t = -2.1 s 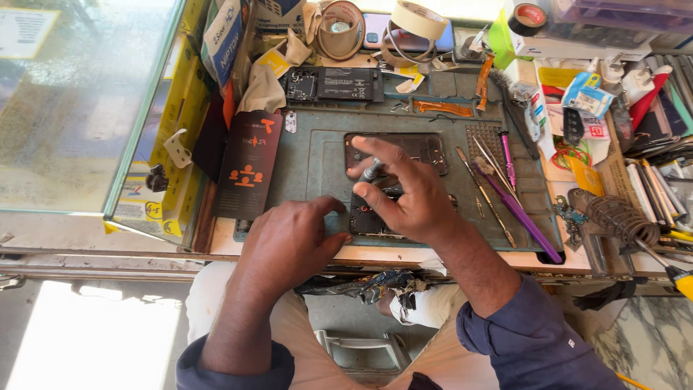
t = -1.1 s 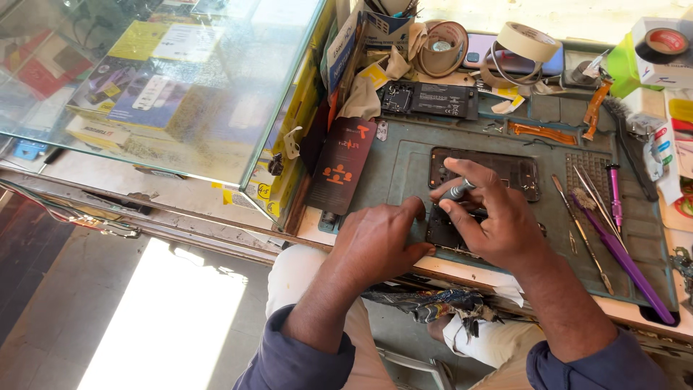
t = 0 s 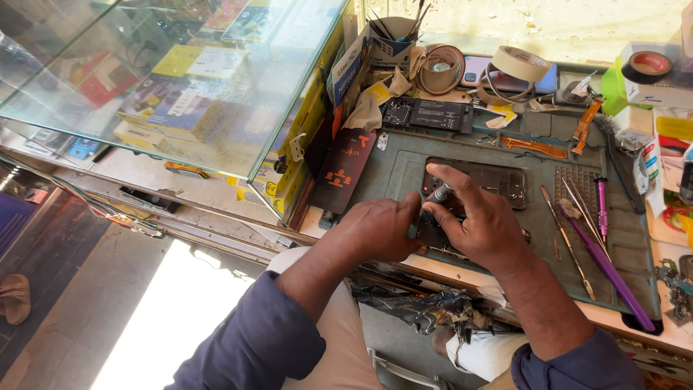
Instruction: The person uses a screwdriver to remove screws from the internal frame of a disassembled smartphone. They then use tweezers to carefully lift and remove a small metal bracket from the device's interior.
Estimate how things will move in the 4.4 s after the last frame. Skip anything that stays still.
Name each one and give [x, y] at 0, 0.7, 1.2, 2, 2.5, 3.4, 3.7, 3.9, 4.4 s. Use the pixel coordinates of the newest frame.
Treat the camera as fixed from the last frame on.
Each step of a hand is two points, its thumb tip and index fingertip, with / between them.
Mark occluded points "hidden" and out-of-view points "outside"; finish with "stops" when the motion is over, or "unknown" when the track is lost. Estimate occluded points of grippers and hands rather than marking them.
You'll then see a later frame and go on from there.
silver precision screwdriver: [436, 197] [442, 194] [462, 179] [573, 124] [540, 137] [535, 140] [525, 146] [531, 141] [535, 140]
left hand: [421, 249]/[406, 212] [420, 248]/[411, 203] [421, 246]/[414, 205] [426, 239]/[419, 213] stops
right hand: [426, 211]/[435, 164] [431, 210]/[443, 161] [449, 197]/[464, 143] [558, 129]/[614, 75] [531, 146]/[566, 99] [523, 148]/[561, 107] [512, 155]/[548, 114] [518, 149]/[555, 107] [520, 149]/[556, 107]

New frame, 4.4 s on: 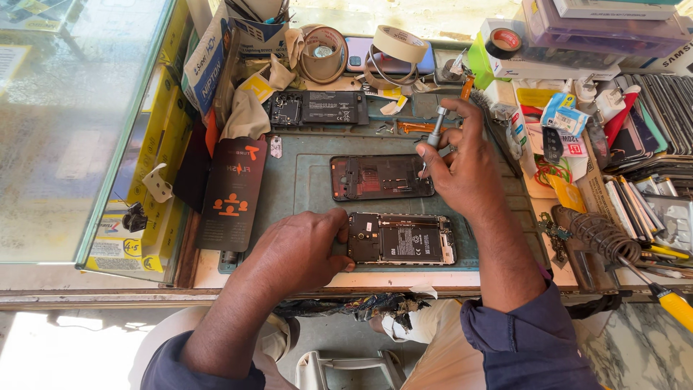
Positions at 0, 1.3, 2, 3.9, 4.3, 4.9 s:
silver precision screwdriver: [434, 138] [429, 140] [398, 159] hidden [392, 156] [405, 153]
left hand: [348, 266]/[335, 239] [346, 266]/[335, 240] [367, 235]/[357, 216] [348, 196]/[355, 196] [346, 190]/[354, 196] [353, 184]/[355, 196]
right hand: [422, 148]/[449, 103] [415, 151]/[447, 105] [389, 177]/[412, 113] unknown

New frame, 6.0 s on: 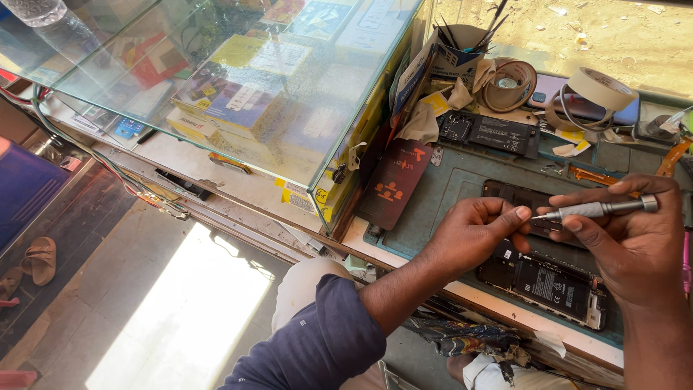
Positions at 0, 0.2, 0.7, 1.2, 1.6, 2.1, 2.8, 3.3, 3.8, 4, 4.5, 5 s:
silver precision screwdriver: [593, 209] [594, 210] [576, 229] [529, 253] [518, 257] [514, 256] [513, 255] [518, 253] [522, 255] [520, 255] [633, 199] [652, 199]
left hand: [526, 212]/[525, 231] [531, 219]/[529, 233] [488, 253]/[477, 237] [488, 264]/[464, 244] [488, 265]/[464, 243] [488, 267]/[465, 242] [487, 264]/[465, 243] [490, 267]/[466, 244] [490, 266]/[465, 243] [489, 266]/[466, 243] [487, 266]/[469, 243] [488, 260]/[470, 242]
right hand: [576, 214]/[614, 186] [576, 214]/[614, 184] [558, 243]/[596, 196] [512, 273]/[528, 226] [501, 277]/[511, 234] [512, 273]/[513, 229] [514, 268]/[507, 227] [514, 272]/[510, 230] [511, 274]/[508, 229] [512, 277]/[509, 226] [615, 199]/[672, 162] [628, 198]/[688, 160]

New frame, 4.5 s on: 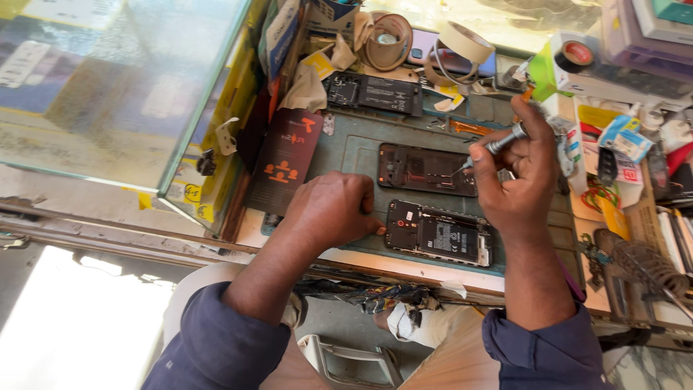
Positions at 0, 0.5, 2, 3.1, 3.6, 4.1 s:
silver precision screwdriver: [492, 147] [504, 145] [504, 146] [482, 159] [474, 162] [475, 164]
left hand: [380, 232]/[361, 212] [380, 226]/[361, 211] [386, 227]/[368, 211] [424, 216]/[412, 200] [427, 208]/[422, 198] [426, 203]/[421, 196]
right hand: [478, 149]/[517, 109] [487, 146]/[527, 106] [483, 151]/[519, 107] [480, 155]/[500, 125] [467, 162]/[492, 135] [468, 164]/[494, 135]

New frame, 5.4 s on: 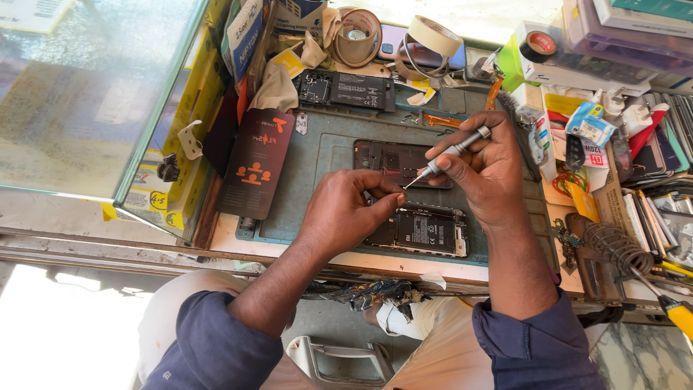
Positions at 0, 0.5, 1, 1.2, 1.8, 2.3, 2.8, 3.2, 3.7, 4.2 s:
silver precision screwdriver: [448, 156] [444, 158] [442, 160] [441, 161] [437, 164] [437, 168] [416, 185] [398, 196] [393, 199] [391, 201]
left hand: [399, 201]/[395, 195] [398, 200]/[394, 196] [397, 202]/[394, 197] [395, 201]/[393, 196] [393, 202]/[391, 196] [381, 208]/[378, 195] [359, 216]/[342, 208] [353, 219]/[337, 212] stops
right hand: [441, 157]/[466, 127] [436, 161]/[462, 129] [433, 164]/[460, 131] [431, 168]/[455, 134] [428, 171]/[448, 134] [430, 176]/[445, 131] [405, 203]/[417, 146] [386, 213]/[389, 166] [389, 214]/[382, 173] [384, 216]/[378, 175]

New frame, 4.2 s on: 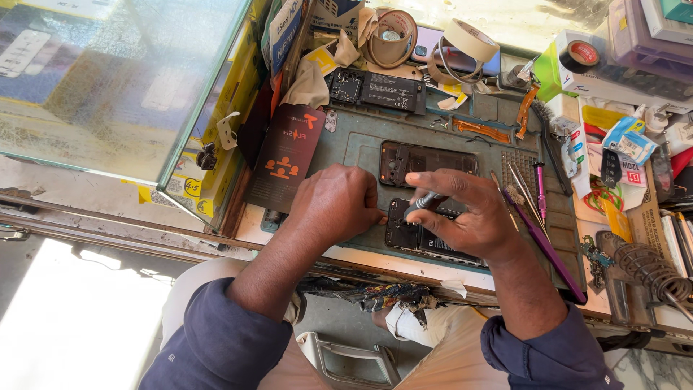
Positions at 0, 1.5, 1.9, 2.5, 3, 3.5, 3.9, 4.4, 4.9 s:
silver precision screwdriver: [422, 203] [415, 203] [425, 199] [424, 193] [450, 172] [512, 145] [544, 138] [550, 141] [560, 145]
left hand: [380, 221]/[363, 211] [375, 221]/[360, 212] [375, 219]/[361, 211] [380, 217]/[364, 209] [405, 212]/[403, 197] [414, 197]/[410, 191] [459, 191]/[456, 185] [438, 152]/[436, 149] [454, 252]/[465, 201]
right hand: [414, 217]/[412, 176] [413, 213]/[406, 177] [408, 217]/[410, 176] [412, 209]/[414, 162] [441, 186]/[459, 133] [505, 142]/[548, 107] [539, 131]/[590, 104] [547, 133]/[599, 104] [563, 133]/[607, 103]

